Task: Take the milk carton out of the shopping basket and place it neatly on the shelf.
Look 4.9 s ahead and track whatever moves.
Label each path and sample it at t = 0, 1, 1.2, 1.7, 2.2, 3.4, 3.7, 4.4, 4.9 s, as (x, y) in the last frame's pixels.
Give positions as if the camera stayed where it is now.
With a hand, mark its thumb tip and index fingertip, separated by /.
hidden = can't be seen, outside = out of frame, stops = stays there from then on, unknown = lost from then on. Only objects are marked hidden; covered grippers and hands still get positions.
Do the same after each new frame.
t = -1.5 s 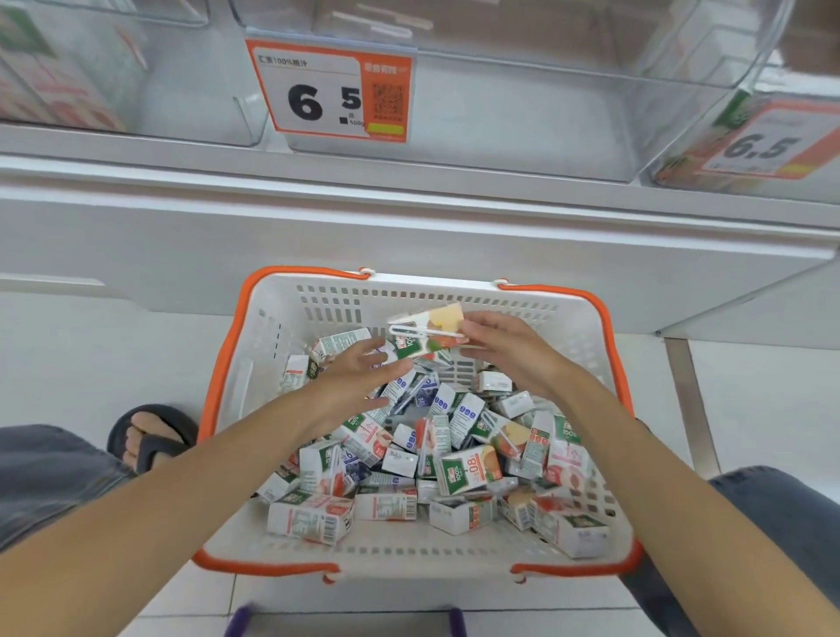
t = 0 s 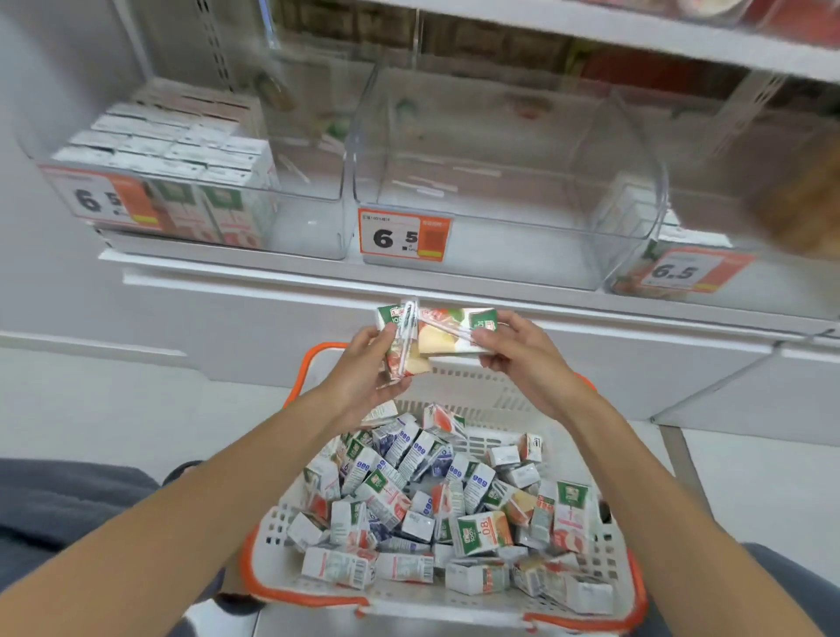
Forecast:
orange, white and green drink carton: (402, 341) (752, 184) (793, 149) (688, 206) stops
orange, white and green drink carton: (457, 331) (769, 186) (761, 175) (684, 226) (697, 222) stops
purple grape drink carton: hidden hidden hidden hidden hidden (359, 436) (353, 427) (383, 363) (453, 128)
purple grape drink carton: hidden hidden hidden hidden hidden (405, 444) (410, 450) (404, 362) (442, 149)
left hand: (395, 331)/(401, 340) (781, 214)/(681, 121) (672, 268)/(639, 160) (663, 258)/(640, 158) (484, 351)/(480, 335) (375, 446)/(369, 423) (370, 435)/(363, 417) (422, 397)/(397, 346) (396, 224)/(344, 118)
right hand: (472, 339)/(471, 325) (772, 170)/(773, 157) (753, 170)/(802, 131) (683, 223)/(683, 184) (520, 372)/(518, 363) (413, 458)/(408, 418) (425, 462)/(412, 435) (402, 339)/(395, 318) (428, 139)/(459, 89)

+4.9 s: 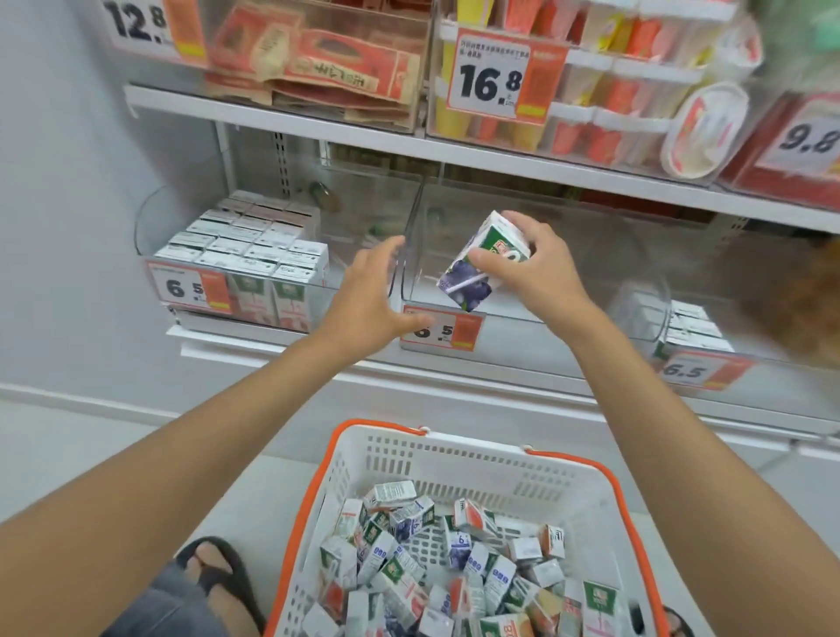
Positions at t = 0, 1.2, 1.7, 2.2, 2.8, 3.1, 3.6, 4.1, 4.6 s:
purple grape drink carton: (490, 250) (428, 282) stops
purple grape drink carton: (480, 265) (426, 297) stops
pink peach drink carton: hidden hidden hidden (385, 503) (385, 473) (374, 431) (294, 324) (354, 183) (317, 225)
pink peach drink carton: (399, 588) (399, 588) (399, 588) (399, 588) (429, 474) (398, 429) (310, 344) (337, 207) (316, 247)
left hand: (439, 323)/(400, 237) (397, 503)/(397, 472) (402, 535)/(404, 509) (385, 509)/(372, 477) (387, 462)/(383, 445) (393, 400)/(393, 408) (315, 308)/(328, 295) (290, 288)/(278, 232) (287, 296)/(279, 236)
right hand: (471, 259)/(494, 220) (481, 553)/(474, 531) (456, 584)/(458, 591) (422, 526)/(423, 504) (419, 484)/(437, 459) (377, 438)/(406, 406) (305, 369)/(302, 302) (326, 224)/(358, 185) (299, 221)/(305, 238)

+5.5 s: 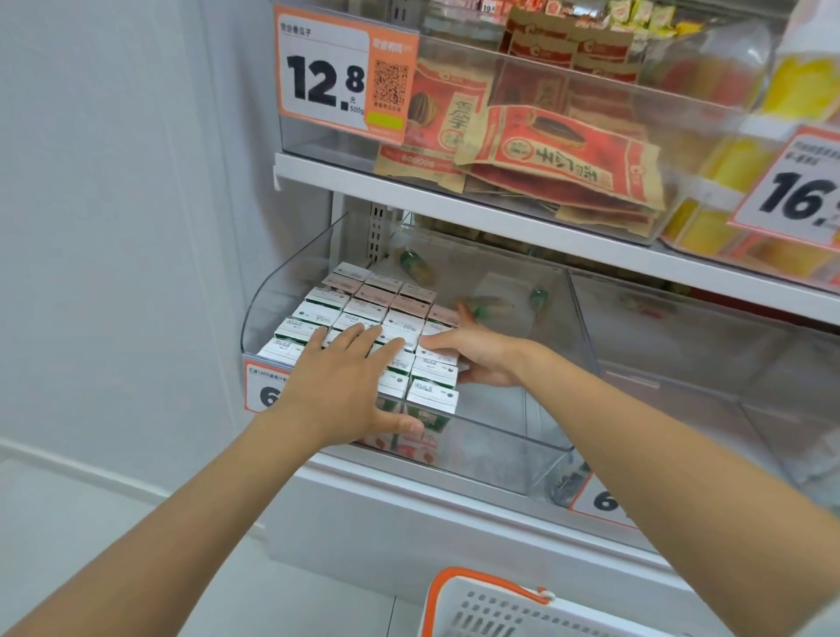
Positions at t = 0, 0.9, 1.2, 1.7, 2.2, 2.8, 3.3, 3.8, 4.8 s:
pink peach drink carton: hidden outside outside outside outside outside (520, 519) (499, 352) (482, 383)
pink peach drink carton: outside outside outside outside outside outside (588, 604) (490, 388) (469, 437)
left hand: (421, 422)/(401, 332) outside outside outside outside outside outside/(510, 459) (421, 442)/(409, 350) (438, 440)/(415, 352)
right hand: (418, 349)/(460, 309) outside outside outside outside outside (550, 597)/(525, 512) (471, 396)/(493, 337) (472, 362)/(474, 344)

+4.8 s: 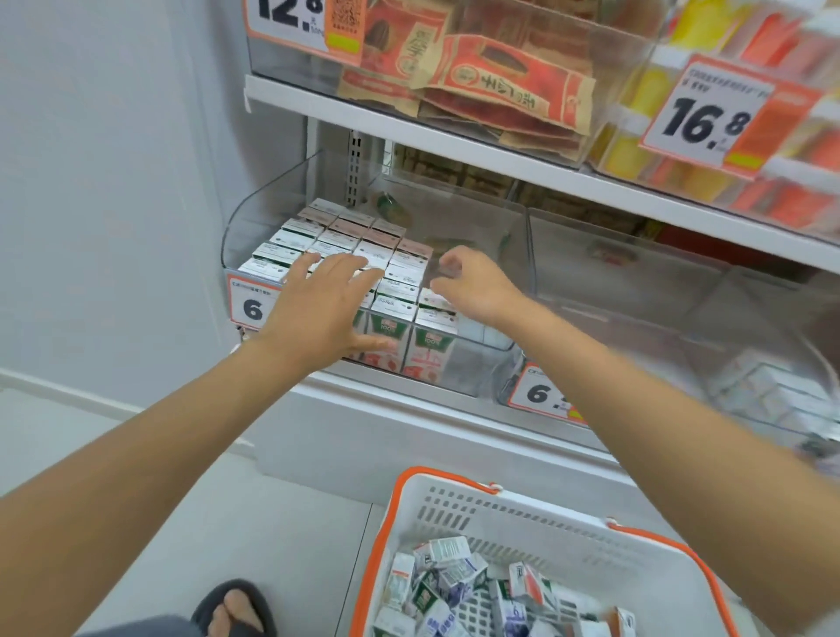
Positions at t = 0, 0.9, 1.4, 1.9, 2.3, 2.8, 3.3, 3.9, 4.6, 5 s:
purple grape drink carton: hidden (446, 631) (464, 586) (435, 560) (500, 529) (591, 405) (543, 294) stops
purple grape drink carton: outside outside outside outside (533, 530) (628, 419) (541, 307) stops
orange, white and green drink carton: outside outside outside outside outside outside hidden hidden outside (509, 631)
left hand: (397, 343)/(380, 272) (441, 599)/(440, 578) (478, 594)/(459, 573) (444, 562)/(430, 534) (546, 511)/(518, 503) (659, 408)/(623, 401) (554, 370)/(522, 276) (541, 367)/(511, 281) (467, 632)/(470, 590) outside/(513, 608)
right hand: (431, 282)/(435, 269) outside/(451, 621) (487, 594)/(474, 576) outside/(456, 636) (549, 541)/(530, 492) (611, 446)/(599, 376) (537, 321)/(536, 295) (592, 310)/(601, 299) outside (535, 617)/(521, 584)

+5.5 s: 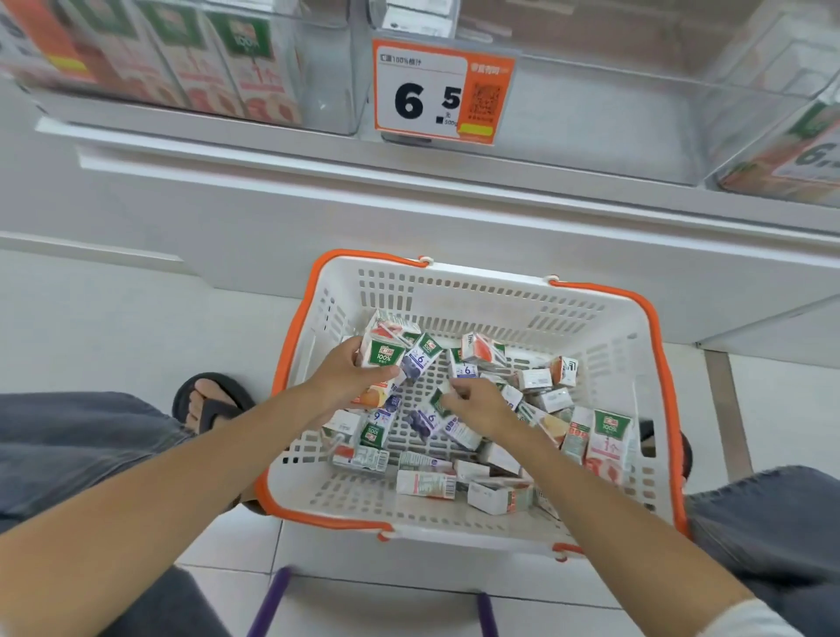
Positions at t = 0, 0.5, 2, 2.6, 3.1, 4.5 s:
orange, white and green drink carton: (379, 372) (408, 212) outside outside hidden hidden
purple grape drink carton: (432, 410) outside (483, 37) stops
purple grape drink carton: hidden (478, 399) (478, 399) (478, 399) (478, 399) (400, 331)
purple grape drink carton: hidden (501, 411) (501, 411) (501, 411) (501, 411) (439, 328)
left hand: (400, 372)/(388, 353) (420, 265)/(418, 196) (810, 112)/outside (720, 197)/(727, 141) (400, 356)/(390, 339) (424, 299)/(418, 298)
right hand: (444, 403)/(453, 414) outside outside (800, 140)/(817, 121) (484, 390)/(483, 359) (445, 322)/(438, 285)

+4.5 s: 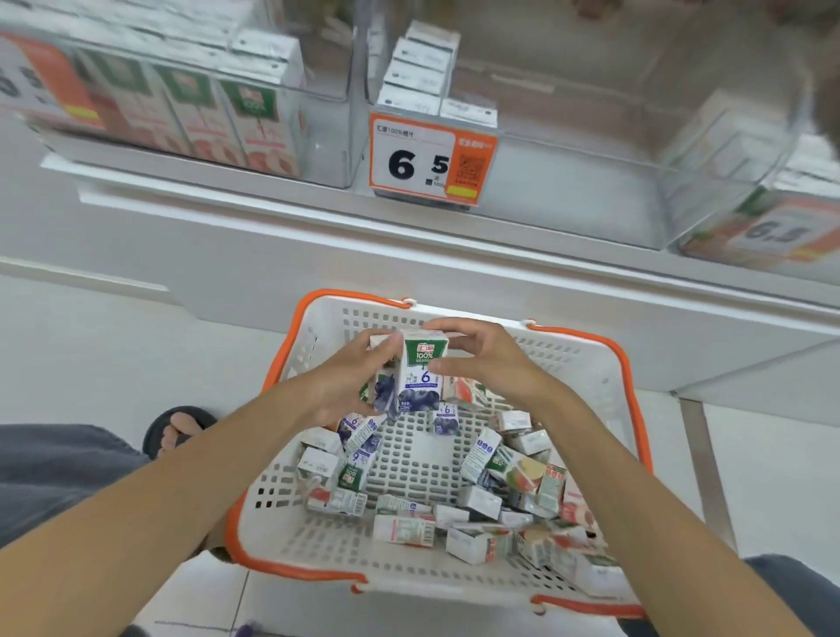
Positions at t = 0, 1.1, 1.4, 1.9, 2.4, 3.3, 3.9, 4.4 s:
purple grape drink carton: (383, 372) (519, 39) (474, 72) stops
purple grape drink carton: (421, 372) (492, 67) (468, 106) (470, 90) stops
pink peach drink carton: (463, 391) (463, 391) (463, 391) (463, 391) (464, 389) (399, 379) (369, 382) (407, 284)
purple grape drink carton: (446, 419) (446, 419) (446, 419) (446, 419) (446, 419) (446, 419) (434, 393) (466, 291)
left hand: (408, 343)/(403, 341) (451, 156)/outside (450, 154)/outside (426, 166)/(396, 49) (353, 397)/(348, 354) (391, 402)/(384, 372) (378, 371)/(369, 358) (420, 275)/(408, 265)
right hand: (428, 367)/(422, 330) (483, 88)/(502, 43) (454, 81)/(460, 59) (495, 79)/(504, 51) (456, 405)/(464, 375) (425, 356)/(415, 370) (421, 420)/(432, 368) (453, 298)/(478, 252)

